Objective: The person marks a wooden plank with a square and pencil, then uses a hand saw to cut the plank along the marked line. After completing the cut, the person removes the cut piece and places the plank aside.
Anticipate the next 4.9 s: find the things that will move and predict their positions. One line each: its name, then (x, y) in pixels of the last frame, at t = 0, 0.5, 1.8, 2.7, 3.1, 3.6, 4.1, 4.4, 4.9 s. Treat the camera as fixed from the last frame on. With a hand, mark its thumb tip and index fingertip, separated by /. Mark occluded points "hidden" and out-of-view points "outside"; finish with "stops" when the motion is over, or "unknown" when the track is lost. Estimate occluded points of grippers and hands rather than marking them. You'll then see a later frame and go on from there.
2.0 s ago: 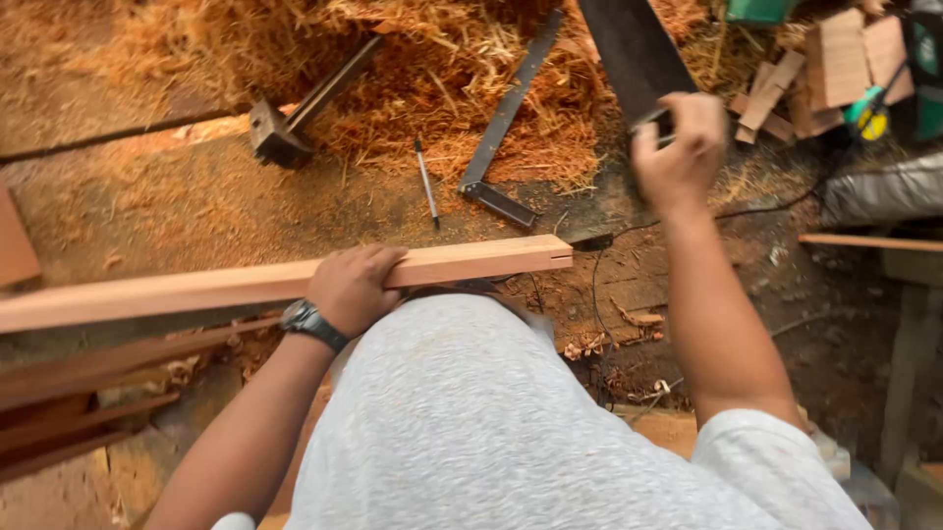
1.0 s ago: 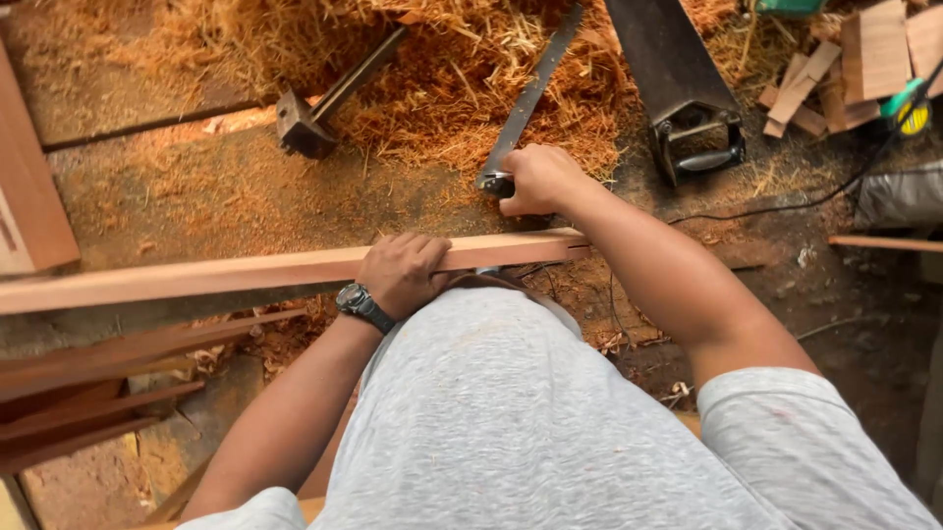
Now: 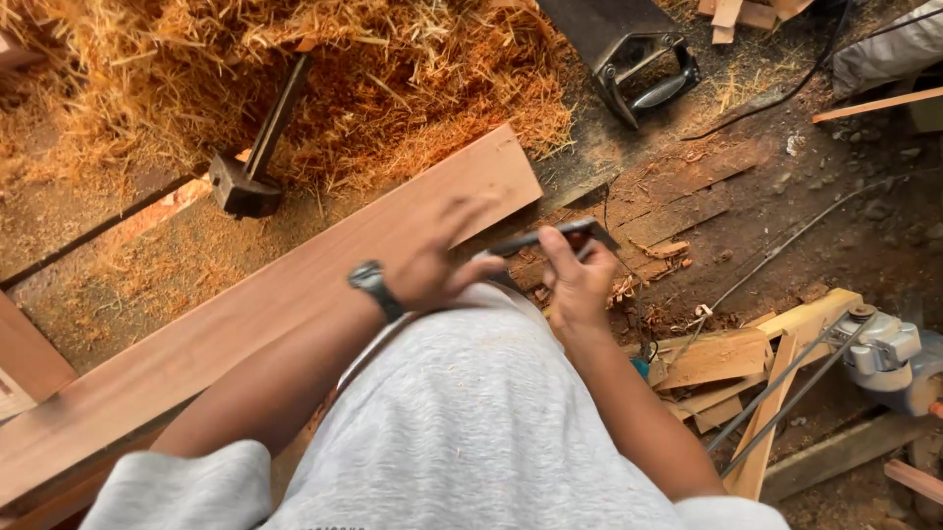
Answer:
metal try square: (548, 238) (457, 186) (471, 129) (470, 131) (470, 131) (472, 132) (476, 141) (477, 137) outside
thin pencil: hidden (506, 150) (508, 132) (505, 133) (508, 133) (512, 142) (521, 151) (520, 157) (597, 91)
left hand: (515, 267)/(507, 206) (402, 167)/(396, 160) (448, 125)/(441, 113) (447, 123)/(440, 111) (447, 123)/(440, 111) (448, 123)/(442, 112) (450, 127)/(443, 115) (446, 136)/(430, 114) (419, 176)/(378, 144)
right hand: (550, 232)/(555, 242) (496, 155)/(503, 144) (505, 136)/(496, 122) (504, 138)/(493, 122) (506, 139)/(495, 124) (509, 146)/(499, 137) (513, 152)/(506, 152) (517, 169)/(509, 165) (687, 33)/(674, 35)

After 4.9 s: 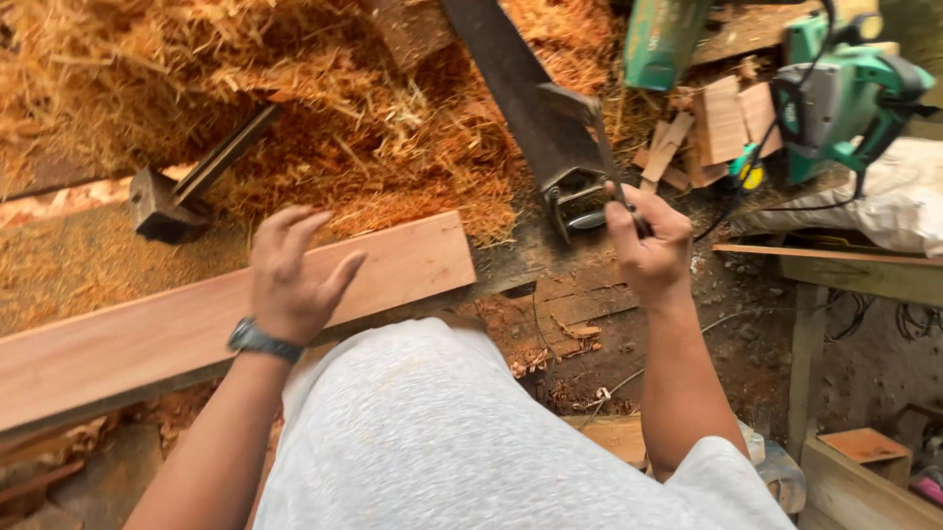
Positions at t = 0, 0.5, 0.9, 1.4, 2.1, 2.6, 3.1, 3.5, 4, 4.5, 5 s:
long wooden plank: (206, 321) (195, 323) (177, 346) (146, 362) (107, 391) (138, 339) (98, 377) (66, 389) (112, 346) (90, 357) (151, 332)
hand saw: (528, 96) (528, 96) (528, 96) (528, 96) (542, 142) (517, 218) (474, 233) (470, 320) (472, 327) (453, 420) (522, 432)
metal try square: (597, 132) (633, 144) (633, 137) (639, 155) (660, 185) stops
thin pencil: (543, 220) (606, 177) (650, 147) (642, 162) (647, 168) stops
left hand: (361, 254)/(327, 216) (316, 341)/(284, 246) (307, 341)/(279, 283) (242, 297)/(259, 301) (202, 332)/(144, 310) outside outside outside outside (134, 390)/(123, 404) (386, 246)/(322, 170)
right hand: (613, 204)/(604, 200) (640, 188)/(657, 177) (649, 165)/(657, 150) (638, 182)/(649, 166) (565, 260)/(581, 261) (480, 287)/(484, 275) (444, 266)/(456, 258) (460, 312)/(469, 305) (458, 309)/(482, 317) (453, 387)/(452, 383) (499, 529)/outside

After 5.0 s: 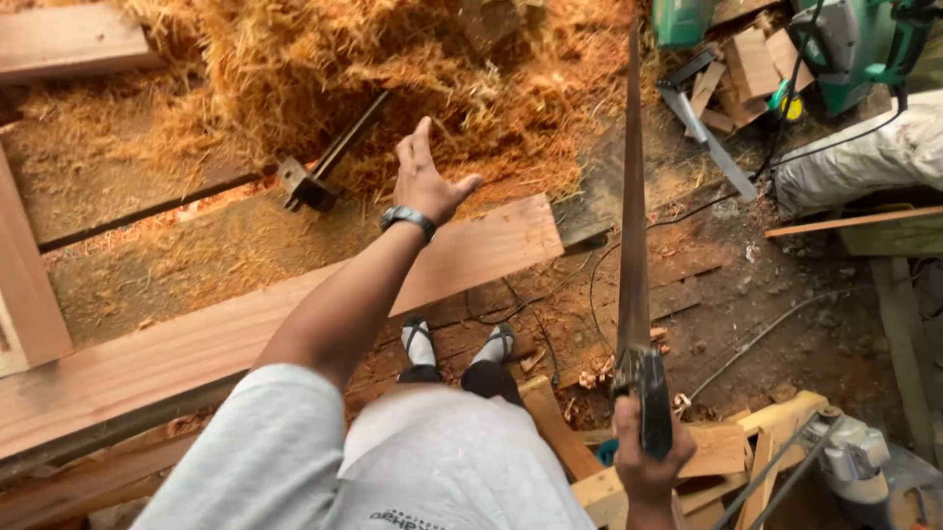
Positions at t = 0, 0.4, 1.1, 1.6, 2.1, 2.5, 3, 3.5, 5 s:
hand saw: (635, 272) (681, 309) (691, 275) (635, 272) (588, 306) (588, 322) (587, 330) (592, 339) (580, 308)
left hand: (481, 176)/(426, 118) (534, 122)/(498, 93) (586, 92)/(527, 78) (529, 281)/(516, 197) (534, 284)/(521, 205) (534, 284)/(531, 209) stops
right hand: (623, 407)/(619, 418) (675, 422)/(676, 438) (708, 392)/(704, 379) (671, 398)/(678, 362) (628, 413)/(639, 377) (627, 419)/(640, 385) (629, 436)/(641, 401) (640, 455)/(649, 418) (621, 409)/(627, 379)

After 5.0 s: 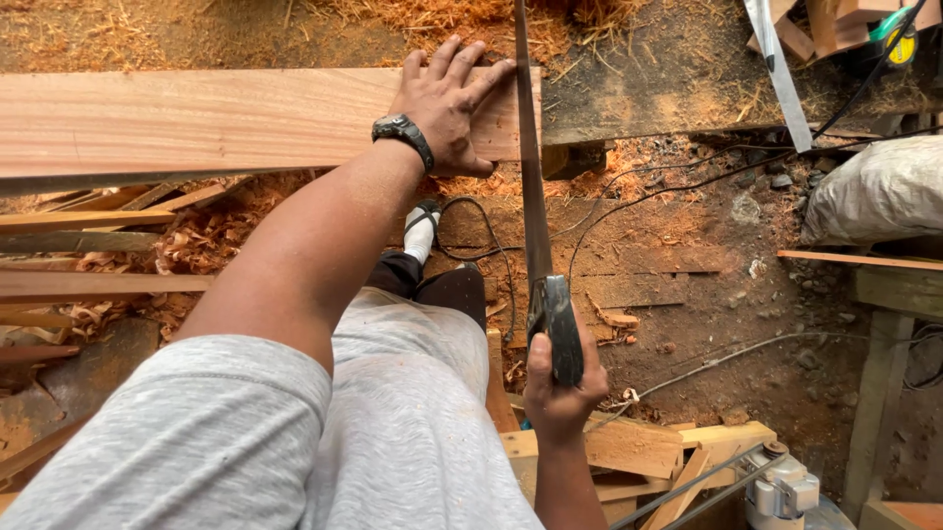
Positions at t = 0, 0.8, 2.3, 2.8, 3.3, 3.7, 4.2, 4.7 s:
hand saw: (535, 206) (536, 234) (534, 165) (529, 174) (531, 216) (535, 215) (533, 166) (534, 132)
left hand: (489, 175)/(512, 62) (491, 177)/(498, 50) (486, 175)/(499, 38) stops
right hand: (541, 344)/(564, 312) (546, 395)/(573, 363) (536, 298)/(553, 275) (534, 317)/(556, 290) (535, 371)/(562, 339) (539, 370)/(564, 336) (534, 304)/(546, 282) (535, 270)/(555, 239)

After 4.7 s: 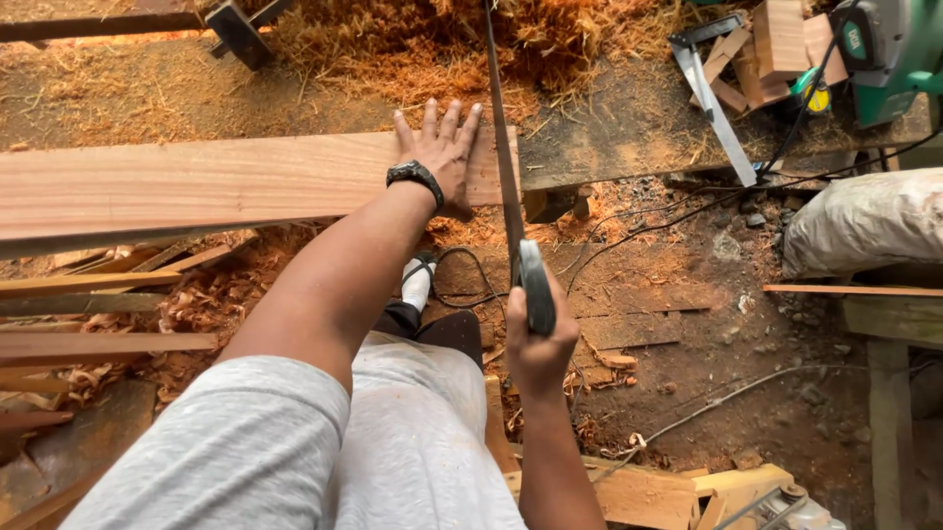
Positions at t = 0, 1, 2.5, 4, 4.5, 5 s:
long wooden plank: (236, 181) (236, 181) (236, 181) outside outside outside
hand saw: (508, 177) (514, 246) (514, 207) (698, 88) (540, 13) hidden
left hand: (474, 224)/(476, 107) (474, 216)/(477, 107) (477, 218)/(478, 107) (331, 229)/(312, 114) (142, 223)/(120, 133) (136, 299)/(22, 206)
right hand: (517, 296)/(535, 268) (525, 383)/(548, 355) (523, 339)/(530, 318) (544, 322)/(540, 313) (464, 168)/(511, 153) unknown

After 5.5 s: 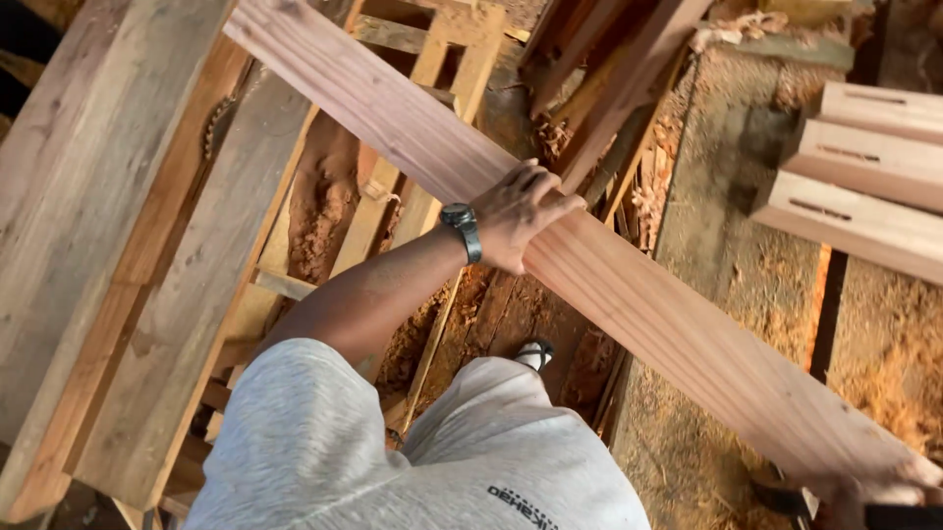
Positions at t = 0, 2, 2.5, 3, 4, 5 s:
long wooden plank: (545, 236) outside outside (717, 290) (674, 309) (674, 309)
hand saw: hidden outside outside (780, 501) (722, 511) (784, 441)
left hand: (517, 275)/(581, 201) outside outside (782, 333)/(780, 319) (756, 349)/(770, 343) (739, 346)/(763, 340)

